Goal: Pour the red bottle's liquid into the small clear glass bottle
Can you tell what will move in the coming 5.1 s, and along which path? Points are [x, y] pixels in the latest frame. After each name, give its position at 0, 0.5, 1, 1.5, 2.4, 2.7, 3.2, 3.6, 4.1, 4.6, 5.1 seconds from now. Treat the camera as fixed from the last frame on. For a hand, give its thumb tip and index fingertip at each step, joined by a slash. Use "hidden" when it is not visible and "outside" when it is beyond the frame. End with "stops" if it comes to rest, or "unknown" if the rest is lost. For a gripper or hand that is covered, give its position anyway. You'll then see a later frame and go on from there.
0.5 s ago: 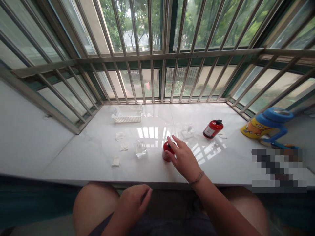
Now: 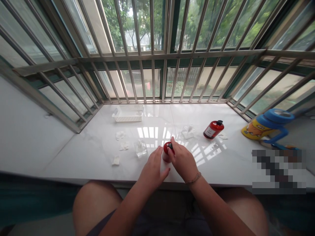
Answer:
red bottle with white label: [167, 151] [171, 159] [173, 162] [171, 164] [171, 164] [174, 161] stops
small black bottle cap: [170, 146] [172, 155] [172, 159] [171, 160] [172, 158] stops
left hand: [166, 168]/[164, 149] [174, 161]/[173, 151] [178, 168]/[172, 152] [177, 167]/[172, 152] [176, 165]/[171, 152] [175, 162]/[172, 151] [177, 166]/[172, 152] stops
right hand: [168, 148]/[169, 136] [168, 155]/[168, 144] [180, 146]/[172, 147] [172, 147]/[166, 147] [173, 156]/[173, 154] [168, 158]/[170, 155] [174, 159]/[170, 148] [177, 162]/[177, 147] [172, 163]/[178, 149] [171, 162]/[174, 150] [173, 160]/[175, 150]

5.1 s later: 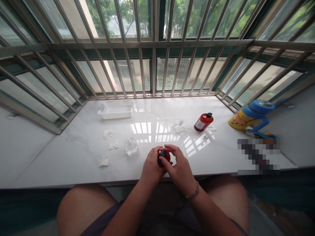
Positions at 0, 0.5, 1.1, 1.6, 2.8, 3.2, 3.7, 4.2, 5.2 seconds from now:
red bottle with white label: [164, 158] [164, 158] [164, 158] [160, 146] stops
small black bottle cap: [163, 154] [183, 147] [202, 145] stops
small square clear glass bottle: [131, 148] [131, 148] [131, 148] [131, 148] [134, 156] [151, 182] [153, 183] stops
white pump head with tube: [129, 142] [129, 142] [129, 142] hidden [132, 152] [151, 177] [155, 177] stops
left hand: [168, 162]/[163, 149] [169, 163]/[162, 148] [169, 163]/[162, 148] [148, 161]/[137, 146] [138, 160]/[130, 150] [150, 189]/[149, 171] [154, 191]/[152, 172] [156, 192]/[154, 172] [157, 193]/[154, 171]
right hand: [163, 157]/[165, 147] [181, 148]/[181, 145] [198, 145]/[199, 146] [174, 166]/[176, 147] [159, 172]/[160, 159] [147, 184]/[152, 165] [151, 182]/[155, 165] [153, 183]/[157, 170] [158, 184]/[159, 166]

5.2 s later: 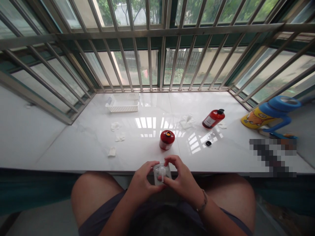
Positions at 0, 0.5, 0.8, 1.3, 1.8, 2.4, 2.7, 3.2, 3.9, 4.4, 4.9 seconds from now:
small square clear glass bottle: [161, 175] [162, 174] [163, 174] [164, 174] [162, 172] [161, 172] [162, 172] [163, 171] [163, 168] [163, 165] [164, 161]
white pump head with tube: [162, 171] [163, 170] [164, 169] [165, 169] [164, 167] [164, 168] [165, 168] [164, 166] [174, 162] [177, 161] [182, 161]
left hand: [162, 185]/[160, 164] [161, 183]/[159, 163] [162, 183]/[161, 164] [160, 182]/[161, 164] [161, 180]/[160, 162] [160, 179]/[159, 162] [160, 179]/[160, 162] [161, 179]/[160, 161] [166, 178]/[160, 160] [166, 174]/[160, 157] [167, 168]/[161, 153]
right hand: [164, 177]/[165, 160] [163, 180]/[166, 157] [161, 181]/[166, 155] [164, 176]/[164, 158] [166, 174]/[166, 157] [166, 174]/[165, 156] [166, 174]/[165, 157] [164, 173]/[169, 153] [173, 169]/[181, 150] [174, 167]/[181, 150] [178, 166]/[187, 150]

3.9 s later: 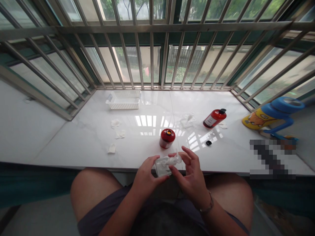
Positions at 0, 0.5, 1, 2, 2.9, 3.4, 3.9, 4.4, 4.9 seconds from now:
small square clear glass bottle: [163, 167] [163, 163] [164, 160] stops
white pump head with tube: [174, 160] [177, 159] [181, 159] [182, 162] [179, 169] [179, 170] [180, 170] [241, 145] [231, 126]
left hand: [166, 176]/[160, 158] [165, 172]/[160, 155] [167, 166]/[161, 151] [167, 166]/[161, 150] stops
right hand: [172, 167]/[181, 149] [173, 165]/[182, 148] [178, 165]/[187, 149] [178, 166]/[187, 150] [176, 169]/[185, 154] [177, 170]/[184, 157] [177, 171]/[181, 160] [232, 142]/[246, 138] [228, 125]/[236, 122]

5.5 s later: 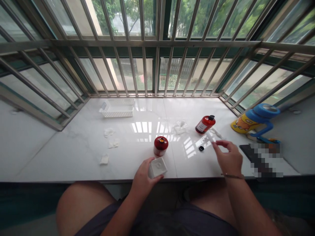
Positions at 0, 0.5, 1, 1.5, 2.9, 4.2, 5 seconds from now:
red bottle with white label: [160, 146] [160, 146] [160, 146] [160, 146] [160, 146] [157, 163] [154, 168]
small square clear glass bottle: [157, 168] [158, 171] [166, 184] [171, 176] [174, 170] [184, 162] [175, 162]
left hand: [159, 175]/[154, 159] [160, 179]/[156, 161] [168, 196]/[169, 169] [175, 191]/[168, 164] [179, 182]/[169, 158] [162, 171]/[156, 151] [160, 176]/[154, 156]
right hand: [214, 143]/[217, 142] [169, 177]/[167, 163] [175, 176]/[163, 169] [184, 169]/[169, 164] [184, 170]/[176, 156] [188, 161]/[187, 152] [173, 163]/[177, 150]

